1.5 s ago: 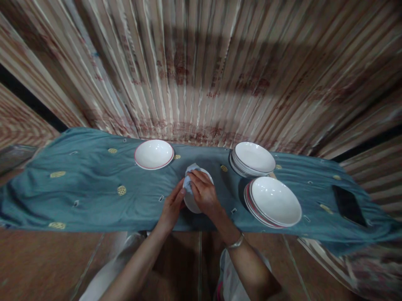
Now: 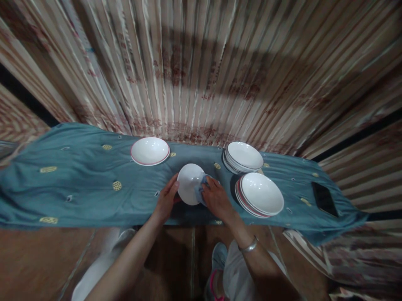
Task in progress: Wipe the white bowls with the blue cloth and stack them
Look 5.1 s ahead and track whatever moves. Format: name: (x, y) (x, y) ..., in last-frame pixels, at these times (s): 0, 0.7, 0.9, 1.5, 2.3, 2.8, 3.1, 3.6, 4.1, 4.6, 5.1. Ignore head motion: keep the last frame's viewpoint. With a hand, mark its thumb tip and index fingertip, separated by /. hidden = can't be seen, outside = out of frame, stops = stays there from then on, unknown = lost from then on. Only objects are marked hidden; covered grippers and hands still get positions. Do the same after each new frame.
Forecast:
light blue cloth: (201, 189) (181, 207) (181, 202) (187, 188) (189, 202) (187, 186) (192, 177) (195, 185) (188, 193) (195, 178) (192, 193)
right hand: (203, 191)/(200, 188) (181, 201)/(177, 196) (181, 195)/(177, 191) (189, 182)/(185, 175) (188, 195)/(183, 198) (190, 180)/(185, 177) (197, 175)/(193, 173) (192, 194)/(192, 186) (187, 199)/(178, 189) (192, 192)/(188, 179) (191, 200)/(184, 193)

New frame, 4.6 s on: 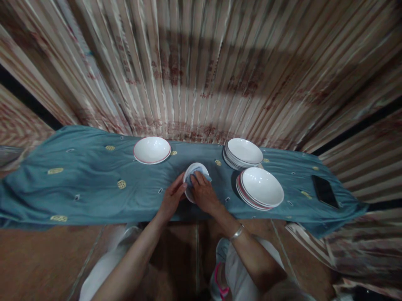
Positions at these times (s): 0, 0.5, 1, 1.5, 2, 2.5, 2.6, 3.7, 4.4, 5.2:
small white bowl: (196, 182) (196, 182) (195, 181) (189, 180) (186, 180) (191, 182) (191, 181) (195, 184) stops
light blue cloth: (197, 175) (194, 189) (194, 200) (210, 186) (210, 181) (194, 180) (193, 179) (189, 183) (196, 174) (190, 187)
left hand: (188, 183)/(186, 173) (188, 183)/(186, 173) (185, 182)/(184, 173) (177, 182)/(177, 175) (174, 184)/(175, 178) (181, 185)/(178, 175) (181, 185)/(178, 175) (185, 185)/(183, 175) stops
right hand: (194, 188)/(189, 176) (193, 195)/(186, 189) (195, 202)/(186, 200) (210, 182)/(207, 181) (211, 177)/(208, 175) (197, 186)/(193, 178) (196, 185)/(192, 177) (187, 182)/(183, 174) (195, 184)/(191, 173) (190, 195)/(186, 198)

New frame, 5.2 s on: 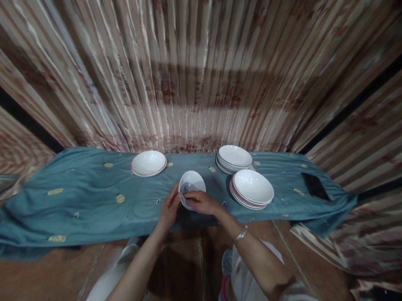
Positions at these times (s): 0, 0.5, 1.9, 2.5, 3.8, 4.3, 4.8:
light blue cloth: (187, 194) (185, 184) (186, 188) (190, 190) (198, 187) (193, 177) (183, 187)
right hand: (187, 202)/(184, 205) (185, 185)/(182, 179) (187, 195)/(181, 186) (191, 200)/(188, 200) (201, 191)/(197, 192) (195, 180)/(192, 172) (182, 192)/(176, 188)

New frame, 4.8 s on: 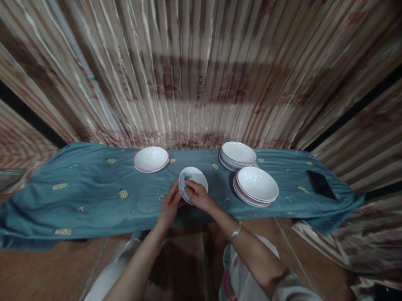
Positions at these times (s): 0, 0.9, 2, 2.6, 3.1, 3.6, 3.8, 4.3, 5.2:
light blue cloth: (185, 183) (186, 189) (187, 187) (187, 188) (188, 188) (188, 191) (189, 188) (195, 176) (193, 194)
right hand: (185, 189)/(179, 184) (188, 195)/(183, 196) (189, 196)/(184, 197) (188, 195)/(182, 195) (188, 196)/(181, 195) (188, 193)/(182, 194) (189, 186)/(185, 182) (197, 177)/(195, 173) (191, 196)/(188, 197)

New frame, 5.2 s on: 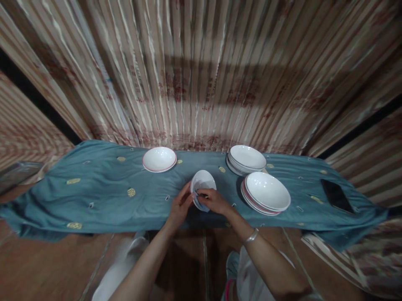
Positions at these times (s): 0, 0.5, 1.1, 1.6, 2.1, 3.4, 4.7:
light blue cloth: (200, 196) (199, 189) (199, 192) (200, 199) (203, 179) (211, 179) (197, 191)
right hand: (198, 198)/(195, 199) (198, 192)/(192, 184) (201, 196)/(197, 192) (198, 198)/(194, 200) (202, 178)/(201, 172) (215, 179)/(213, 178) (198, 196)/(192, 193)

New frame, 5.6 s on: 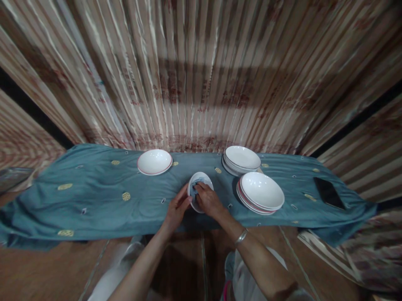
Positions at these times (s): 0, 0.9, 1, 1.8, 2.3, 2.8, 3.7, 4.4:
light blue cloth: (197, 189) (194, 194) (194, 193) (198, 192) (196, 195) (196, 201) (209, 193) (206, 178)
left hand: (192, 197)/(190, 185) (190, 196)/(190, 185) (191, 196)/(190, 185) (192, 191)/(191, 182) stops
right hand: (198, 194)/(192, 189) (193, 195)/(186, 191) (194, 194)/(187, 186) (201, 199)/(194, 196) (198, 200)/(189, 197) (195, 203)/(189, 199) (216, 201)/(206, 198) (210, 182)/(207, 176)

